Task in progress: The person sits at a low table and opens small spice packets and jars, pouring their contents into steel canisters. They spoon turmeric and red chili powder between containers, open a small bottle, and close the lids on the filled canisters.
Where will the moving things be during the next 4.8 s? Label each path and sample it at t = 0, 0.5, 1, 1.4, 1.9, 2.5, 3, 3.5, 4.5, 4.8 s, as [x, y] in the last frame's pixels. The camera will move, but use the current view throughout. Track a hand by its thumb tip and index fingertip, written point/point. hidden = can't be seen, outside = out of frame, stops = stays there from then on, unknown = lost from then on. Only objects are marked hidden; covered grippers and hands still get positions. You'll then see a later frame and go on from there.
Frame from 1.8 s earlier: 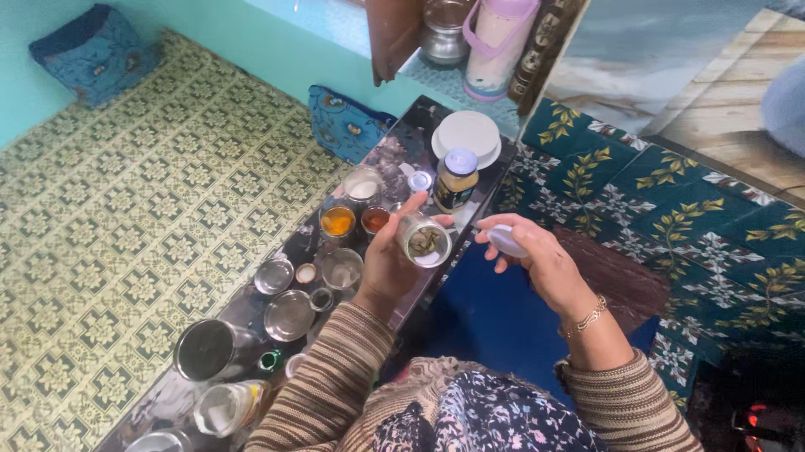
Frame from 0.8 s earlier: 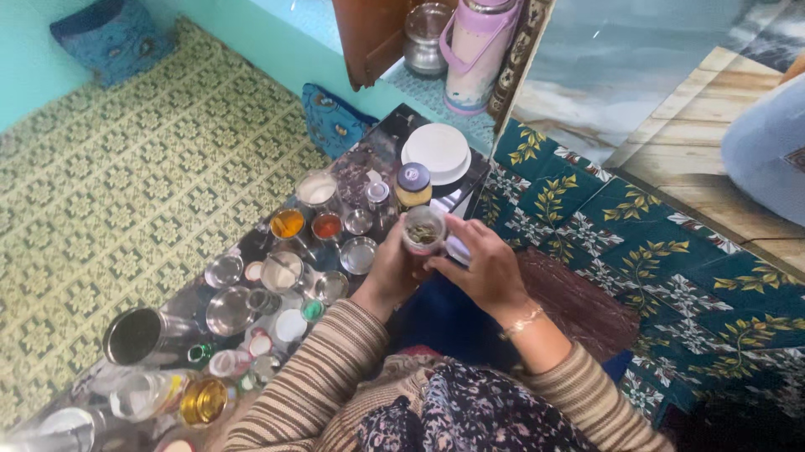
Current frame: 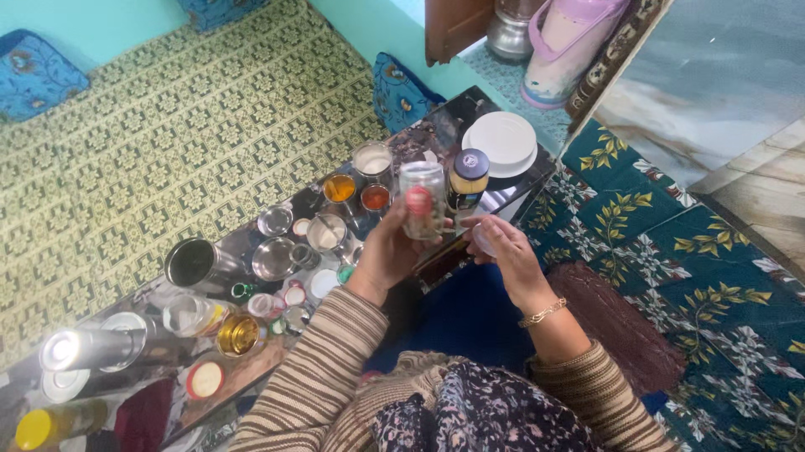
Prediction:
small clear cardamom jar with red label: [421, 201] [399, 207] [405, 225] [399, 232] [405, 234] [409, 236] [406, 240] [385, 235] [415, 282] [400, 293]
translucent plastic jar lid: [485, 240] [488, 235] [437, 237] [426, 250] [429, 252] [432, 258] [427, 260] [442, 254] [478, 253] [450, 264]
left hand: [402, 207]/[427, 192] [364, 195]/[389, 188] [385, 202]/[393, 187] [390, 214]/[387, 185] [397, 216]/[395, 188] [397, 217]/[399, 192] [385, 214]/[391, 193] [353, 221]/[382, 216] [388, 260]/[419, 272] [376, 269]/[407, 286]
right hand: [489, 223]/[466, 225] [501, 213]/[481, 213] [459, 215]/[423, 210] [443, 220]/[405, 216] [444, 223]/[416, 225] [445, 227]/[420, 230] [445, 229]/[426, 236] [464, 229]/[427, 232] [516, 242]/[479, 225] [491, 252]/[451, 236]

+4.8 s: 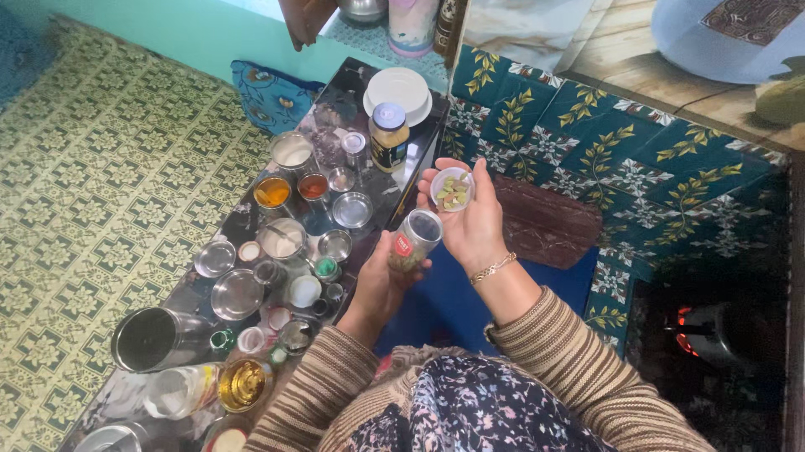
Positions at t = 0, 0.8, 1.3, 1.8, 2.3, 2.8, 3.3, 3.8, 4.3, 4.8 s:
small clear cardamom jar with red label: [414, 242] [394, 248] [391, 241] [383, 243] [336, 270] [364, 251] [337, 251] [369, 233] [385, 196] [372, 181]
translucent plastic jar lid: [452, 190] [408, 210] [394, 209] [381, 216] [406, 218] [403, 228] [361, 280] [375, 258] [376, 221] [376, 197]
left hand: [383, 232]/[416, 233] [361, 240]/[396, 245] [357, 234]/[395, 241] [347, 235]/[386, 240] [316, 238]/[354, 226] [335, 240]/[362, 229] [315, 257]/[332, 243] [337, 247]/[353, 244] [349, 210]/[364, 211] [352, 199]/[363, 203]
right hand: [482, 161]/[442, 165] [439, 178]/[397, 187] [424, 178]/[380, 191] [413, 184]/[368, 201] [442, 182]/[396, 195] [414, 206]/[396, 205] [355, 290]/[349, 281] [376, 266]/[365, 250] [392, 219]/[384, 213] [389, 205]/[370, 194]

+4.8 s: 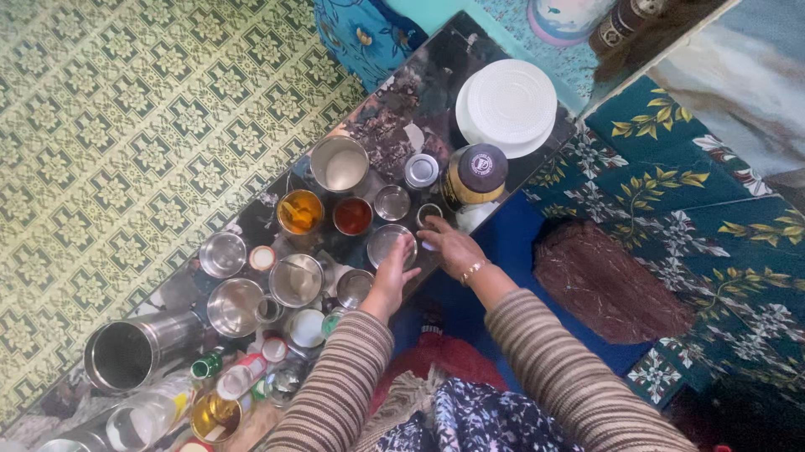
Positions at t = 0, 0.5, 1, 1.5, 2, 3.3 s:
small steel spice canister: [420, 177] [420, 177] [420, 177] [400, 190] [374, 207] [387, 368]
small steel canister lid: [421, 169] [421, 169] [421, 169] [408, 184] [391, 202] outside
left hand: [398, 240]/[411, 235] [397, 239]/[411, 237] [384, 236]/[399, 233] [369, 234]/[387, 227] [357, 233]/[376, 222] [334, 356]/[388, 349]
right hand: [441, 260]/[422, 236] [441, 250]/[439, 244] [428, 242]/[422, 239] [405, 192]/[398, 166] [386, 226]/[384, 176] outside/[445, 427]

